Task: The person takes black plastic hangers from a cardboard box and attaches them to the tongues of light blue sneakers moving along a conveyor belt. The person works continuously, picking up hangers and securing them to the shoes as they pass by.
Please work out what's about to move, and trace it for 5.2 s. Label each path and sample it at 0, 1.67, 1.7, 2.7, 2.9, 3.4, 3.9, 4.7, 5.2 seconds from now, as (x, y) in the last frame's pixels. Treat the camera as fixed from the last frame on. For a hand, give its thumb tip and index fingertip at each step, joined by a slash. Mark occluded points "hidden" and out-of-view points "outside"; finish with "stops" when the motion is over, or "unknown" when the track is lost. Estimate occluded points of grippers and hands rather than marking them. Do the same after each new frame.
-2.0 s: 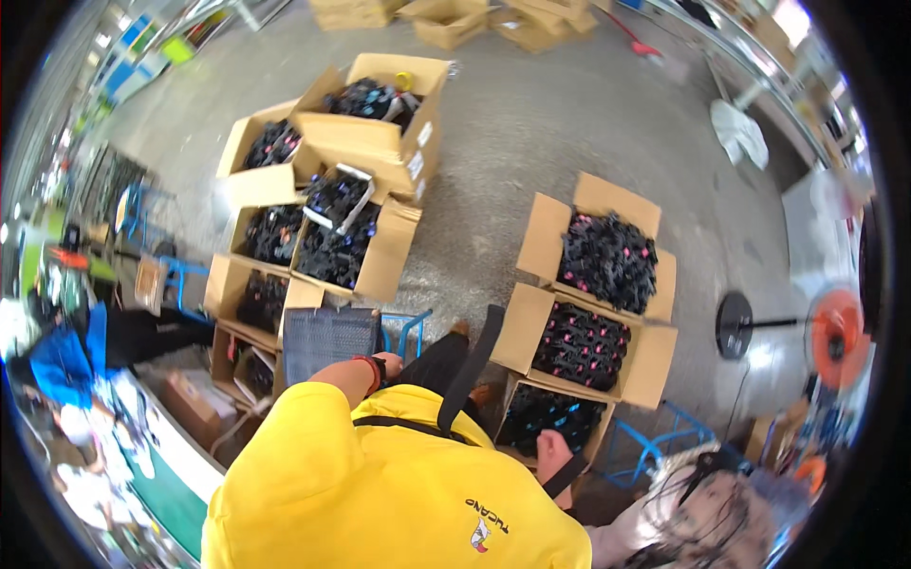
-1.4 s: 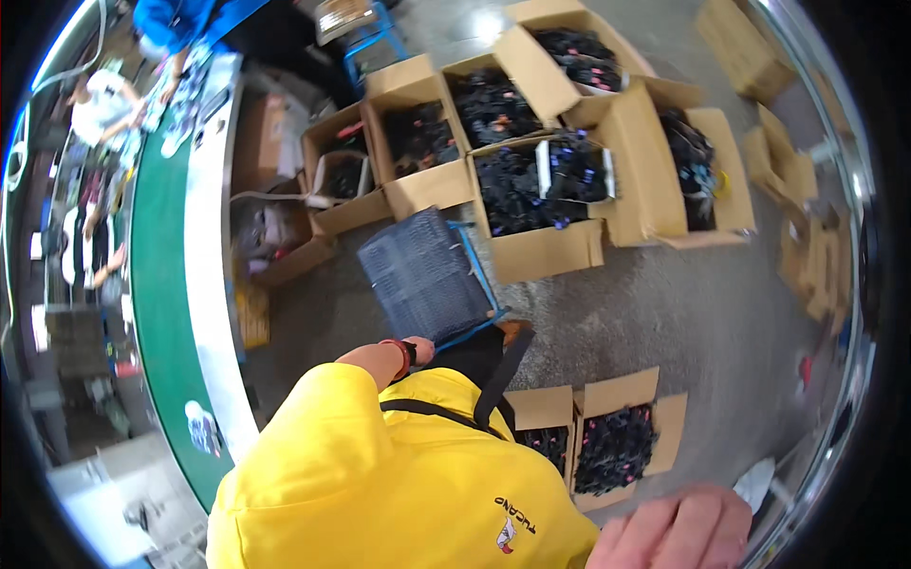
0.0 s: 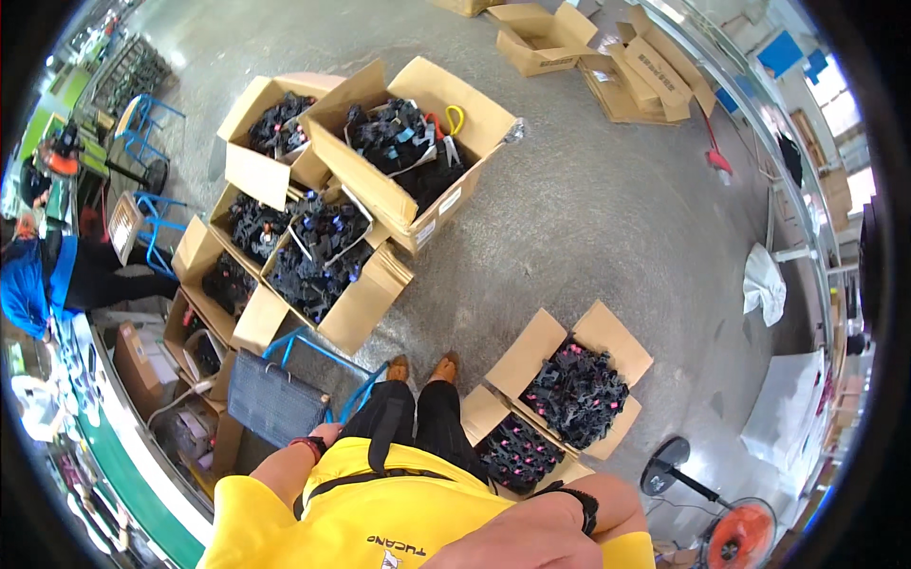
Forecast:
blue metal stool with dark padded seat: (292, 395) (348, 434) stops
left hand: (344, 431)/(344, 430) (587, 322)/(588, 313) (592, 331)/(595, 320) (609, 327)/(625, 330) (599, 335)/(608, 332) (592, 337)/(603, 345) (599, 357)/(609, 353) (586, 387)/(606, 394) (582, 380)/(603, 390)
right hand: outside (556, 426)/(548, 425) (556, 427)/(546, 426) (526, 423)/(523, 437) (523, 420)/(521, 430) (527, 414)/(527, 424) (537, 416)/(535, 426) (578, 392)/(563, 422) (583, 388)/(572, 419)

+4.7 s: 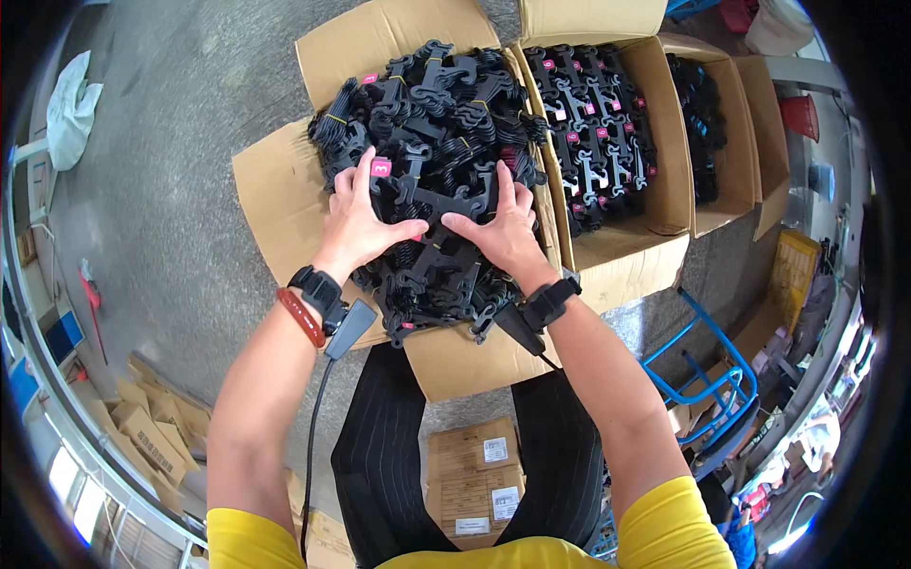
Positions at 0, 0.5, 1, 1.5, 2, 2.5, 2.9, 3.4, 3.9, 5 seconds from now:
large bunch of black plastic hangers: (431, 202) (424, 209) (422, 211) (407, 207) (304, 218) outside (803, 489) hidden hidden (856, 345)
left hand: (421, 229)/(374, 159) (419, 248)/(373, 169) (423, 255)/(385, 176) (410, 250)/(371, 184) (318, 282)/(272, 203) outside/(452, 504) (758, 519)/(778, 464) unknown
right hand: (443, 226)/(505, 162) (430, 236)/(485, 157) (425, 243)/(474, 152) (409, 236)/(445, 155) (326, 268)/(362, 151) outside/(618, 503) (764, 509)/(812, 453) unknown

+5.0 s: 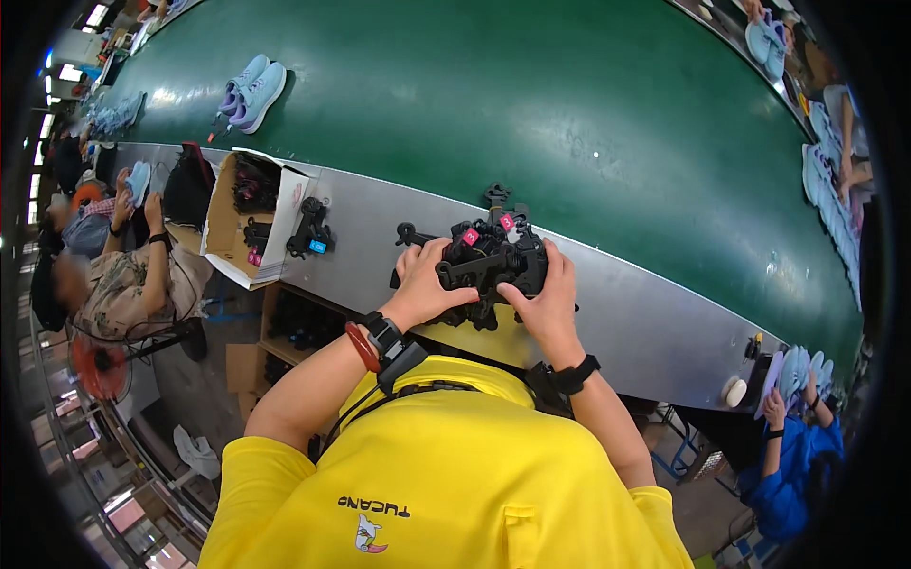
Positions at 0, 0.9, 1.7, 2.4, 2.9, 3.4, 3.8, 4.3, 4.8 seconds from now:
large bunch of black plastic hangers: (484, 267) (488, 268) (500, 272) (511, 274) (494, 278) (505, 288) (521, 296) (577, 307) (618, 317)
left hand: (474, 298)/(450, 243) (454, 290)/(439, 250) (440, 271)/(424, 235) (450, 266)/(447, 226) (441, 258)/(440, 223) (440, 308)/(440, 224) (463, 305)/(473, 238) (547, 324)/(559, 266) (604, 330)/(619, 276)
right hand: (503, 289)/(549, 240) (504, 219)/(519, 192) (515, 224)/(523, 207) (531, 215)/(531, 194) (560, 201)/(564, 184) (606, 285)/(604, 273) (586, 299)/(586, 287) (641, 308)/(639, 296) (681, 315)/(679, 304)

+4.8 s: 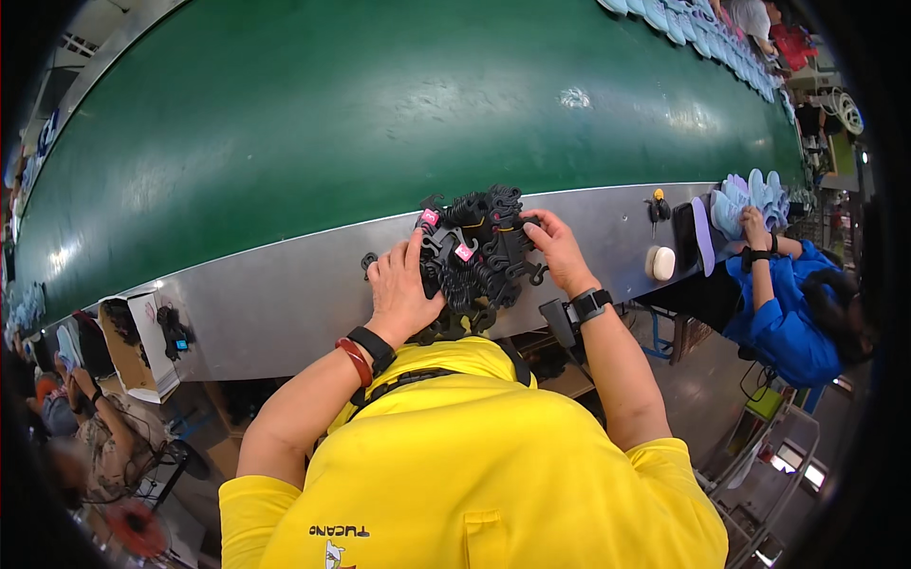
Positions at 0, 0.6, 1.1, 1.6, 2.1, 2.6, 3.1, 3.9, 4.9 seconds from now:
large bunch of black plastic hangers: (470, 259) (459, 261) (456, 265) (456, 256) (446, 266) (461, 262) stops
black plastic hanger with pink tag: hidden hidden (408, 201) (332, 196) (295, 304) (252, 294) (273, 313) (275, 312) (257, 292)
small bundle of black plastic hangers: hidden hidden hidden (517, 231) (484, 224) (327, 299) (318, 301) (297, 324) (256, 320)
left hand: (438, 288)/(415, 230) (420, 197)/(417, 186) (388, 213)/(380, 213) (337, 217)/(329, 214) (279, 303)/(276, 301) (247, 314)/(243, 312) (272, 343)/(272, 331) (275, 299)/(283, 291) (267, 327)/(274, 301)
right hand: (525, 226)/(519, 215) (530, 232)/(525, 221) (534, 230)/(527, 219) (538, 230)/(534, 219) (504, 222)/(498, 207) (339, 281)/(335, 277) (332, 287)/(331, 282) (309, 314)/(313, 308) (262, 316)/(255, 306)

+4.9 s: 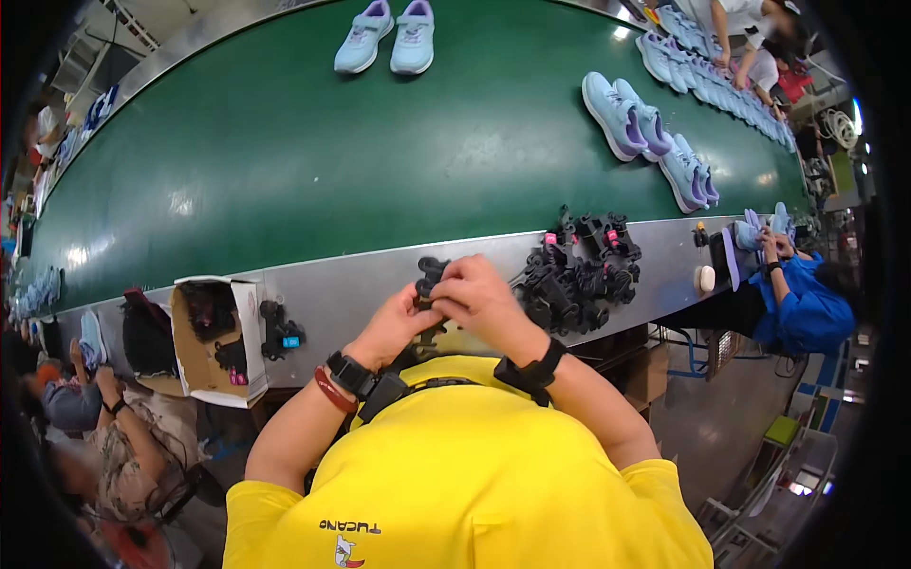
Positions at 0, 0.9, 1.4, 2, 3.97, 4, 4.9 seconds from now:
black plastic hanger with pink tag: (430, 282) (430, 293) (449, 301) (442, 288) (522, 241) (522, 245) (482, 303)
small bundle of black plastic hangers: (431, 306) (436, 309) hidden hidden (607, 278) (611, 286) (535, 336)
left hand: (439, 314)/(444, 292) (430, 322)/(432, 300) (431, 325)/(437, 314) (437, 309)/(441, 294) (512, 272)/(520, 253) (512, 276)/(520, 254) (486, 330)/(489, 310)
right hand: (446, 299)/(446, 287) (446, 301)/(448, 295) (479, 287)/(468, 288) (541, 336)/(541, 347) (624, 302)/(627, 292) (627, 304)/(634, 294) (532, 363)/(545, 338)

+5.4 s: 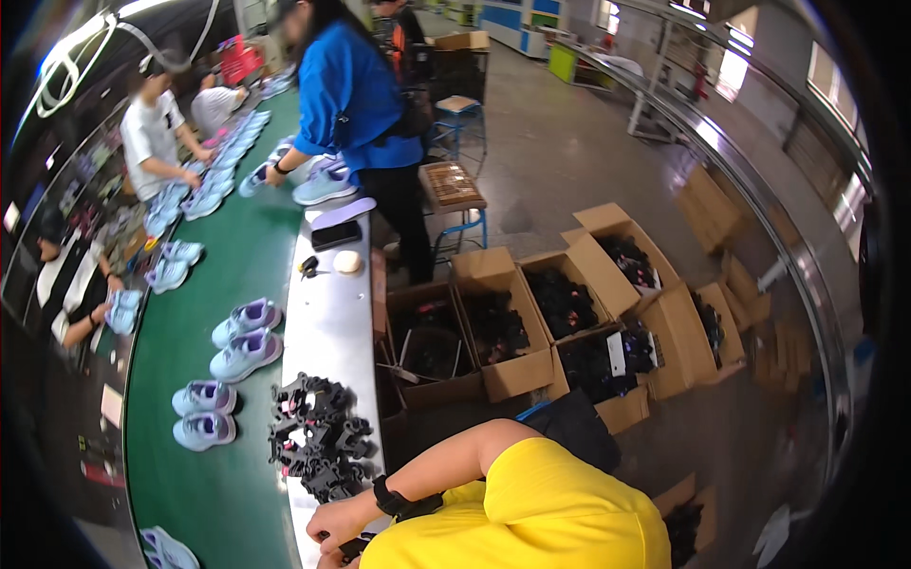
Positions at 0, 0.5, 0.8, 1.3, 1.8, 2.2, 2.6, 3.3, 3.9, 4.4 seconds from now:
black plastic hanger with pink tag: hidden hidden hidden outside (364, 555) (365, 560) (359, 567) stops
banded stack of black plastic hangers: hidden hidden hidden hidden hidden hidden (297, 454) (289, 462) (324, 470) (327, 482)
left hand: (356, 545)/(364, 547) (383, 473)/(383, 466) (379, 477)/(379, 466) outside outside/(344, 563) outside/(345, 566) outside outside/(338, 565) (337, 489)/(324, 491) (323, 492)/(319, 493)
right hand: (323, 550)/(327, 539) (323, 505)/(319, 497) (340, 502)/(346, 496) (384, 498)/(386, 498) (366, 523)/(367, 520) (325, 451)/(317, 445) (280, 442)/(268, 451) (275, 453)/(270, 454) (323, 475)/(314, 470) (332, 474)/(326, 476)

